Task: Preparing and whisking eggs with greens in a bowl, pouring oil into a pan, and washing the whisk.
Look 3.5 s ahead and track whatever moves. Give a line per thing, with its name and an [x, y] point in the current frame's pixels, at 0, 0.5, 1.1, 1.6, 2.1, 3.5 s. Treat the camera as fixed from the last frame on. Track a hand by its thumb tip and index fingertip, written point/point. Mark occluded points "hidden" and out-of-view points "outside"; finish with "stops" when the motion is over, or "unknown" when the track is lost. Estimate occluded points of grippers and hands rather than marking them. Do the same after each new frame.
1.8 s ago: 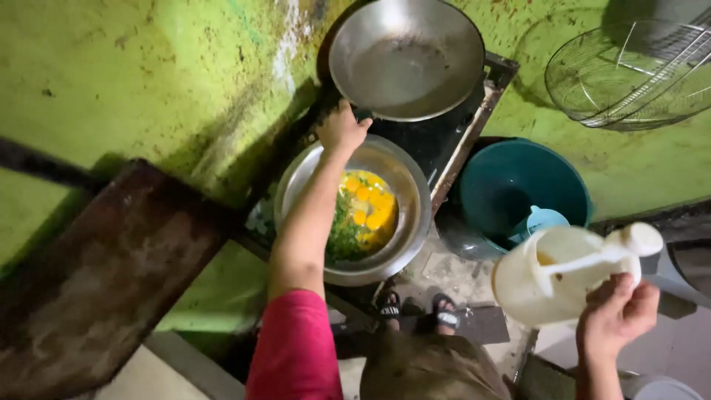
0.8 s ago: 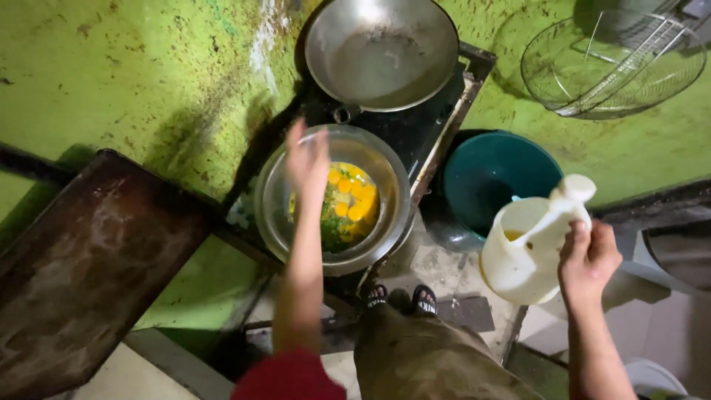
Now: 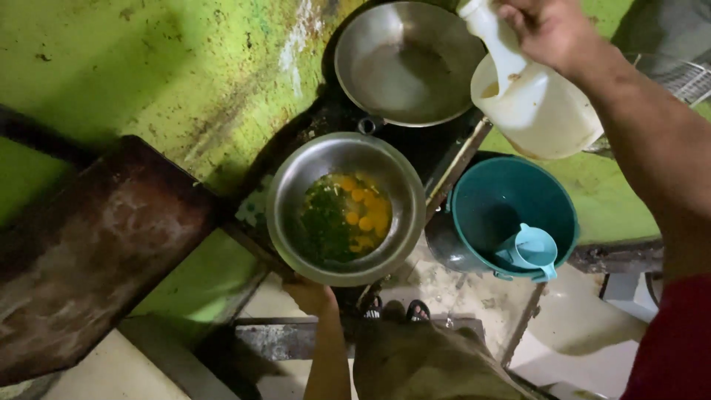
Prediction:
white plastic oil jug: [531, 98] [498, 75] [498, 72] [493, 73] [493, 73] [499, 72]
right hand: [505, 17]/[490, 7] [456, 20]/[446, 15] [444, 24]/[445, 30] [445, 30]/[457, 40] [440, 24]/[439, 30] [466, 15]/outside

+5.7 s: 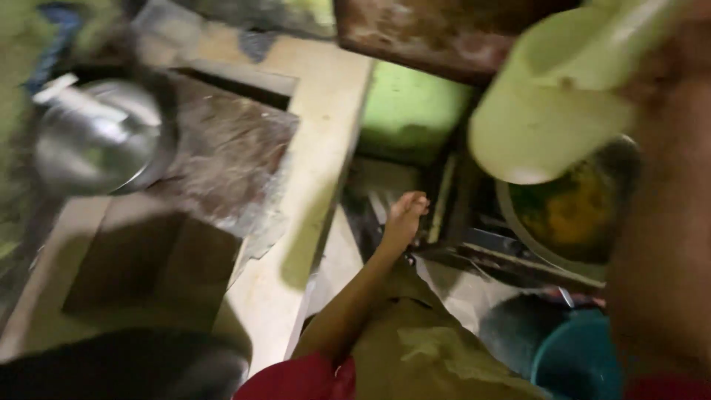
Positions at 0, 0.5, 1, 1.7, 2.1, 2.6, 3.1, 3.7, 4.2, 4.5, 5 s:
white plastic oil jug: [561, 94] [320, 106] [305, 84] stops
metal balloon whisk: hidden hidden hidden hidden hidden hidden hidden hidden outside [669, 335] [642, 262]
left hand: [422, 199]/[424, 195] [323, 199]/[328, 195] [309, 234]/[318, 232] [455, 236]/[453, 231] [475, 238]/[463, 252] [504, 293]/[492, 299] [502, 297]/[493, 303] [495, 280]/[486, 287] outside [525, 338]/[560, 320] [464, 170]/[456, 182]
right hand: outside/[550, 3] [324, 74]/[331, 72] [375, 135]/[371, 128] [498, 253]/[493, 249] [524, 336]/[523, 326] outside unknown

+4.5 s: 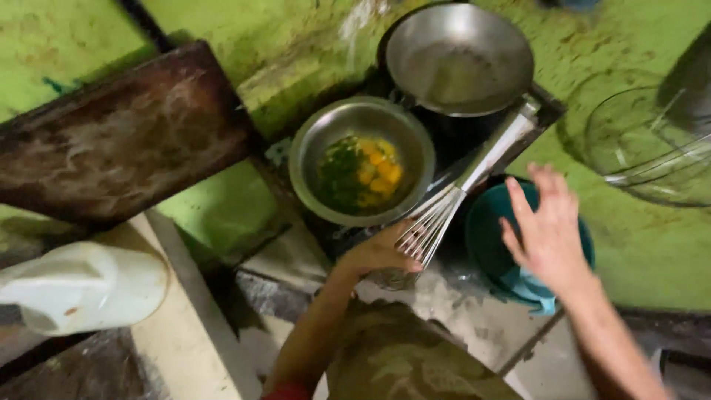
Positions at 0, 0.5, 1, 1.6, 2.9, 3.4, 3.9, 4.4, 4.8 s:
metal balloon whisk: [458, 191] [416, 162] [386, 180] [374, 201] [354, 203] [377, 172] [398, 192] [358, 183] [369, 191]
left hand: [415, 272]/[424, 236] [291, 203]/[296, 215] [319, 207]/[320, 207] [319, 207]/[317, 209] [312, 208]/[311, 210] [306, 206]/[310, 207] [308, 209]/[310, 212] stops
right hand: [504, 217]/[507, 180] [469, 205]/[461, 174] [401, 197]/[404, 186] [398, 210]/[395, 206] [382, 214]/[379, 210] [395, 188]/[397, 184] [423, 203]/[432, 209] [376, 180]/[381, 197] [393, 213]/[386, 202]

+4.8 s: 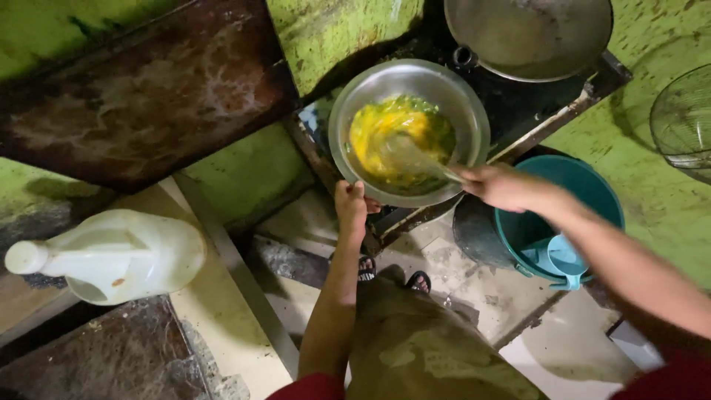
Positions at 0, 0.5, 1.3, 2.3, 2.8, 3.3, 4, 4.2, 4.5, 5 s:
metal balloon whisk: [439, 169] [456, 148] [424, 179] [427, 184] [441, 180] [453, 171] [444, 159] [447, 155] [435, 164] [446, 165]
left hand: [358, 183]/[360, 187] [360, 181]/[360, 183] [360, 183]/[360, 185] [358, 186]/[358, 189] [349, 170]/[348, 175] [357, 173]/[354, 177] [369, 178]/[364, 178] stops
right hand: [458, 192]/[448, 180] [472, 167]/[473, 174] [456, 201]/[440, 202] [447, 198]/[449, 211] [456, 197]/[452, 205] [468, 198]/[474, 194] [460, 173]/[460, 185] [466, 179]/[475, 188] [456, 178]/[458, 183] [454, 196]/[455, 176]

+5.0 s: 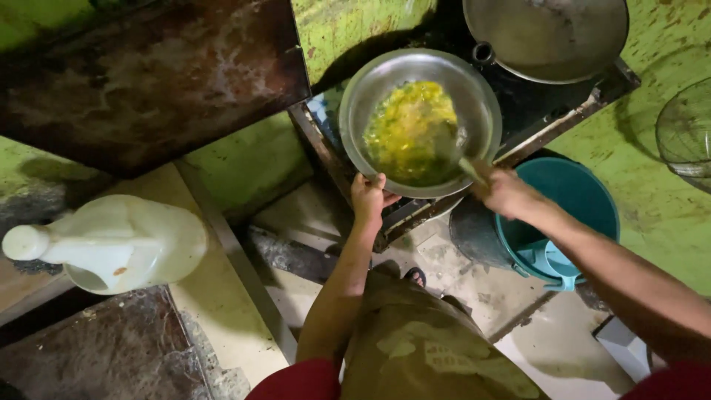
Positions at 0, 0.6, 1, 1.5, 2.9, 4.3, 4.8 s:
metal balloon whisk: [462, 162] [447, 166] [447, 166] [446, 171] [451, 151] [448, 163] [446, 155]
right hand: [470, 194]/[470, 174] [468, 182]/[469, 191] [460, 191]/[462, 189] [468, 202]/[469, 194] [469, 169]/[473, 178] [458, 182]/[456, 189] [452, 168]/[457, 192]

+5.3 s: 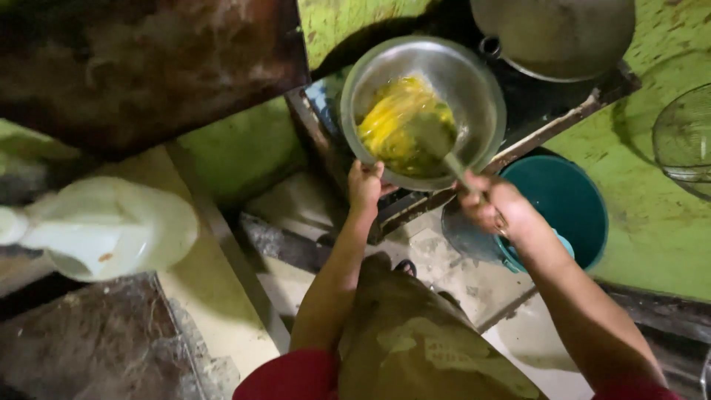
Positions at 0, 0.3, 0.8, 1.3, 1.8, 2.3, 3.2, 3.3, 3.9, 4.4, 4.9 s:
metal balloon whisk: [450, 159] [452, 158] [435, 172] [446, 159] [477, 141] [445, 159] [451, 142] [448, 155] [480, 145] [491, 114] [466, 145]
right hand: [465, 163]/[472, 191] [470, 169]/[474, 192] [455, 180]/[464, 205] [459, 185]/[458, 181] [497, 182]/[514, 179] [469, 192]/[474, 177] [454, 163]/[466, 177] [468, 188]/[471, 186] [501, 165]/[511, 182] [519, 168]/[522, 160] [495, 168]/[489, 165]

